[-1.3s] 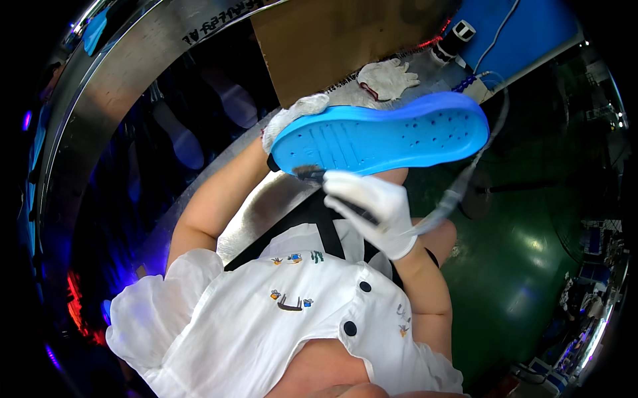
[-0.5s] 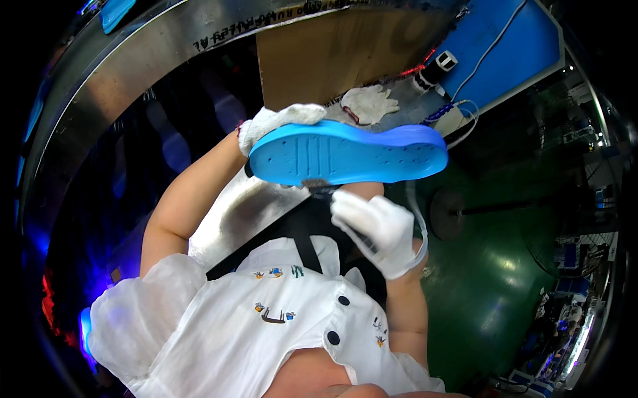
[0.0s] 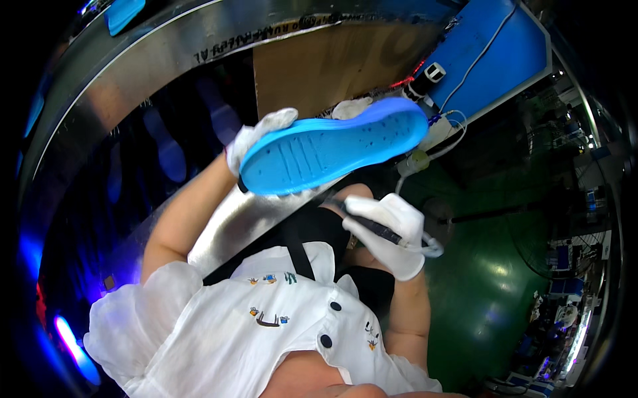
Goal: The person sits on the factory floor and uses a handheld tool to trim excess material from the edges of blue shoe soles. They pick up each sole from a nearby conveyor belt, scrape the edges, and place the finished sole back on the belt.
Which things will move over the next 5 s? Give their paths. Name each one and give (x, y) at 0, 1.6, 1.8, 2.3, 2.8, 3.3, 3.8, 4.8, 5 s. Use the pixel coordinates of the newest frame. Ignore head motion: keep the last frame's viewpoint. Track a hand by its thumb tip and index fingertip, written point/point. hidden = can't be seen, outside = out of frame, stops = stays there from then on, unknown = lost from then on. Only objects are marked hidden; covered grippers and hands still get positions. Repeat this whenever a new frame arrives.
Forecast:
black brush tool with tube: (371, 225) (378, 196) (366, 193) (325, 144) (324, 182) (355, 182) (319, 219) (315, 243) (324, 233)
blue shoe sole: (334, 149) outside outside outside outside outside outside hidden hidden
blue shoe sole: hidden (107, 89) (203, 120) (302, 153) (325, 162) (317, 158) (313, 143) (333, 182) (332, 175)
left hand: (290, 110)/(314, 136) (146, 174)/(139, 143) (238, 229)/(234, 214) (260, 160)/(286, 166) (270, 173)/(316, 171) (260, 167)/(321, 166) (261, 151)/(322, 151) (302, 139)/(310, 151) (309, 133)/(318, 145)
right hand: (353, 222)/(355, 207) (359, 191)/(360, 185) (360, 190)/(362, 183) (313, 148)/(317, 148) (316, 176)/(320, 169) (322, 191)/(325, 183) (309, 210)/(315, 204) (314, 238)/(306, 228) (321, 235)/(316, 223)

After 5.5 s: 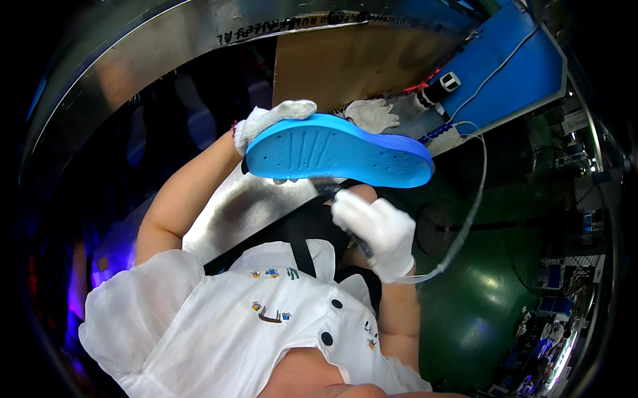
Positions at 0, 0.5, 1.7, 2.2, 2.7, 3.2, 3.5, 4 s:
black brush tool with tube: (349, 224) (379, 218) (369, 207) (362, 204) (330, 198) (370, 197) (382, 196) (332, 158)
blue shoe sole: (337, 152) (336, 135) outside stops
blue shoe sole: hidden hidden hidden hidden (53, 91) (109, 102) (293, 143) (312, 157)
left hand: (313, 107)/(316, 132) (285, 88)/(325, 118) outside outside unknown
right hand: (350, 221)/(345, 206) (357, 217)/(362, 201) (349, 211)/(358, 196) (343, 207)/(352, 193) (312, 203)/(318, 187) (349, 187)/(351, 179) (374, 191)/(377, 185) (323, 160)/(330, 163)

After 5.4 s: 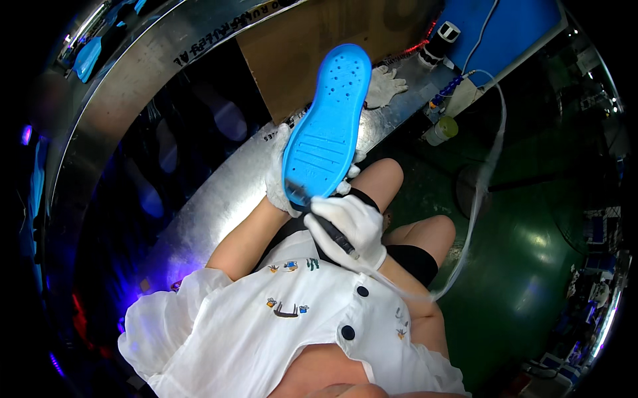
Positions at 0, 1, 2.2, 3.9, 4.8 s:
black brush tool with tube: (326, 225) (351, 219) (348, 209) (344, 128) (306, 227)
blue shoe sole: (327, 127) (343, 157) (305, 128) hidden hidden
blue shoe sole: hidden hidden hidden (315, 141) (331, 130)
left hand: (275, 122)/(345, 128) (321, 121)/(330, 124) (250, 121)/(310, 117) (279, 156)/(305, 153) (276, 153)/(339, 154)
right hand: (323, 206)/(324, 194) (342, 219)/(336, 205) (332, 202)/(336, 189) (339, 128)/(343, 130) (328, 186)/(323, 176)

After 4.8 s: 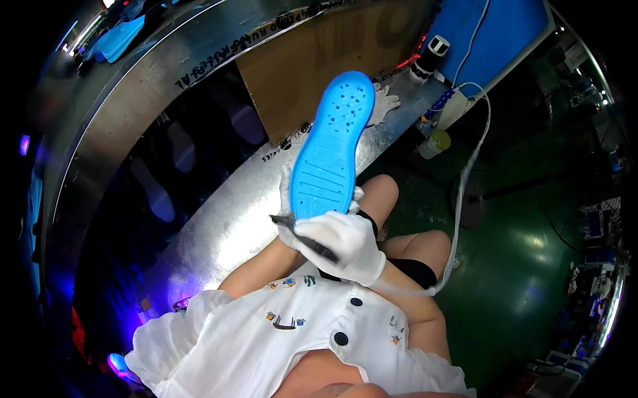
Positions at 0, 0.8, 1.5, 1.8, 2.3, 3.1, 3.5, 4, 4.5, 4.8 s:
black brush tool with tube: (309, 242) (324, 233) (345, 225) (355, 225) (375, 217) (374, 237) (370, 205) (367, 208) (357, 208) (380, 191)
blue shoe sole: (331, 149) (331, 144) (357, 177) (355, 165) (339, 154) (244, 108) (130, 27) stops
blue shoe sole: hidden hidden hidden hidden hidden hidden hidden hidden (30, 200) (81, 180)
left hand: (278, 170)/(339, 171) (266, 140)/(330, 141) (322, 140)/(328, 145) (316, 128)/(327, 136) (293, 122)/(307, 139) (136, 149)/(242, 100) (206, 20)/outside (76, 84)/(70, 72) (43, 209)/(44, 219) (153, 244)/(148, 253)
right hand: (330, 203)/(325, 194) (321, 229)/(323, 220) (334, 235)/(331, 223) (347, 232)/(342, 222) (365, 228)/(359, 217) (351, 245)/(360, 227) (367, 210)/(373, 195) (355, 215)/(362, 198) (342, 214)/(346, 199) (372, 192)/(373, 181)

